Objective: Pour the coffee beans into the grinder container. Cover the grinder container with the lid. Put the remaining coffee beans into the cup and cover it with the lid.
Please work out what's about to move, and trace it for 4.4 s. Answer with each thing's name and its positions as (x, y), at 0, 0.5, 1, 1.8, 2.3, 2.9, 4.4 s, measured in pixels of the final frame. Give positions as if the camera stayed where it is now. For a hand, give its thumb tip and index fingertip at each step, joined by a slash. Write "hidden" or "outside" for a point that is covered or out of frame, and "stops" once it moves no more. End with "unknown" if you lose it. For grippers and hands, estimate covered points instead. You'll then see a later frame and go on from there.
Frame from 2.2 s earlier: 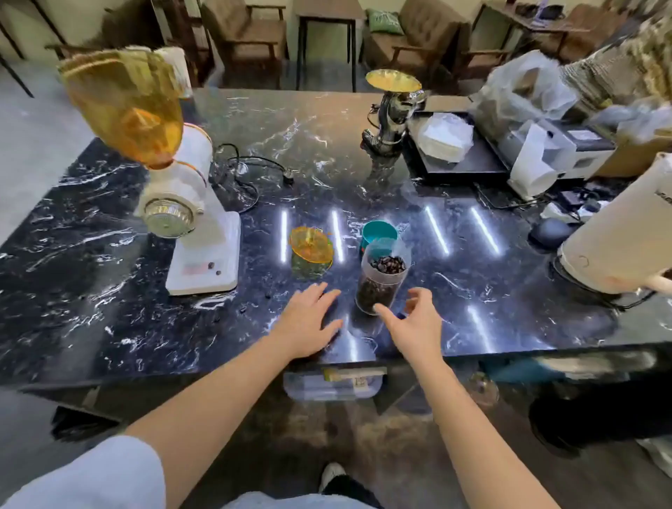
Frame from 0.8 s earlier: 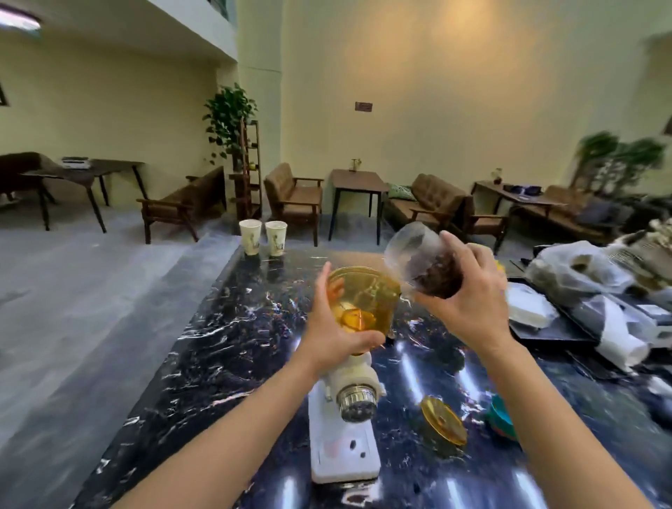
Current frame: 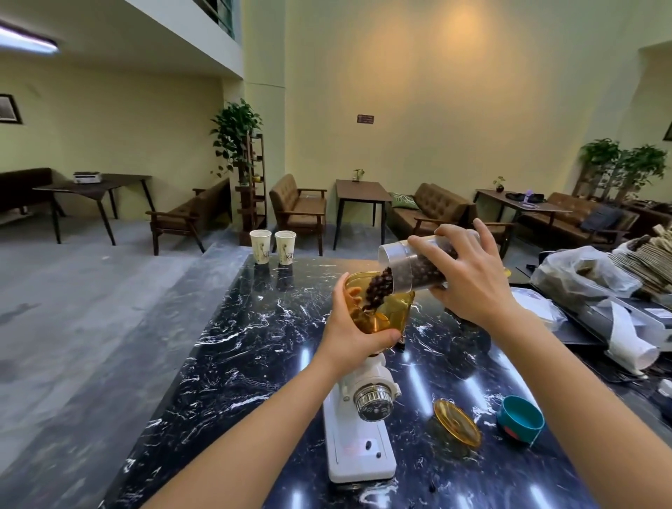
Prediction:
clear plastic cup: (418, 263) (420, 265) (443, 282) (573, 485) (573, 485) hidden (579, 476)
amber grinder lid: (457, 423) (457, 423) (457, 423) (457, 423) (459, 368) (371, 288) (374, 287)
left hand: (399, 334)/(352, 273) (399, 334)/(351, 273) (396, 336)/(350, 276) (391, 332)/(350, 275) (395, 332)/(352, 273) (399, 333)/(349, 272) outside/(538, 437)
right hand: (430, 288)/(416, 235) (431, 288)/(418, 237) (426, 316)/(454, 264) (517, 502)/(524, 506) (473, 375)/(467, 374) (394, 309)/(386, 298) (527, 442)/(528, 397)

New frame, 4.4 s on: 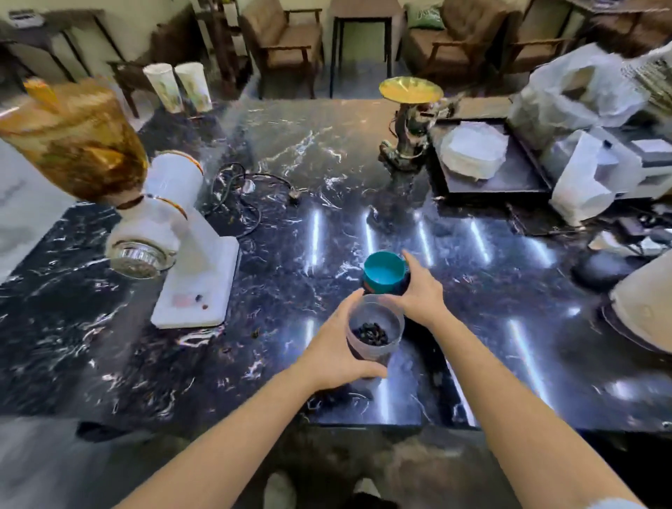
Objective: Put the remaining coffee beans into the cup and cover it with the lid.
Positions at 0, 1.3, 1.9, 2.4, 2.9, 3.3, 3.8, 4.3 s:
clear plastic cup: (374, 332) (328, 318) (327, 307) (329, 305) (315, 285) (313, 288) (340, 294) (380, 316)
teal cup lid: (385, 272) (366, 287) (355, 279) (352, 265) (337, 249) (324, 247) (353, 271) (408, 285)
left hand: (387, 371)/(366, 293) (348, 344)/(337, 296) (344, 334)/(331, 290) (360, 329)/(345, 281) (338, 315)/(315, 269) (338, 316)/(322, 264) (363, 320)/(340, 273) (407, 336)/(401, 294)
right hand: (371, 297)/(401, 253) (353, 272)/(336, 260) (341, 266)/(324, 254) (336, 257)/(322, 236) (315, 241)/(326, 206) (313, 244)/(302, 209) (341, 244)/(349, 247) (407, 284)/(407, 243)

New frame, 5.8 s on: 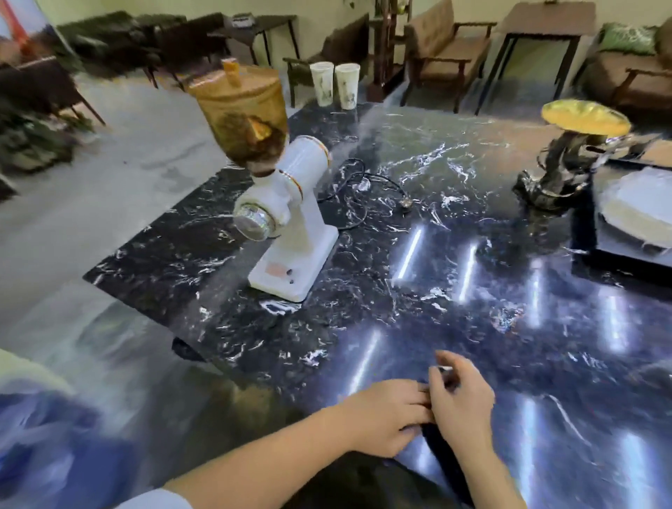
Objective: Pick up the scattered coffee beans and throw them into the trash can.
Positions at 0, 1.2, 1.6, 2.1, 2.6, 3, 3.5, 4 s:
pair of loose coffee beans: (290, 276) (290, 276) (242, 283) (181, 291) (116, 300) hidden hidden hidden
left hand: (413, 418)/(436, 414) (261, 271)/(276, 266) (281, 277)/(295, 269) (274, 275)/(285, 270) (143, 285)/(119, 296) (75, 318)/(66, 328) (134, 321)/(131, 324) (167, 321)/(175, 316)
right hand: (433, 374)/(434, 358) (297, 322)/(291, 329) (309, 331)/(305, 328) (306, 334)/(296, 335) (179, 278)/(163, 289) (58, 292)/(52, 303) (152, 315)/(157, 326) (182, 324)/(194, 322)

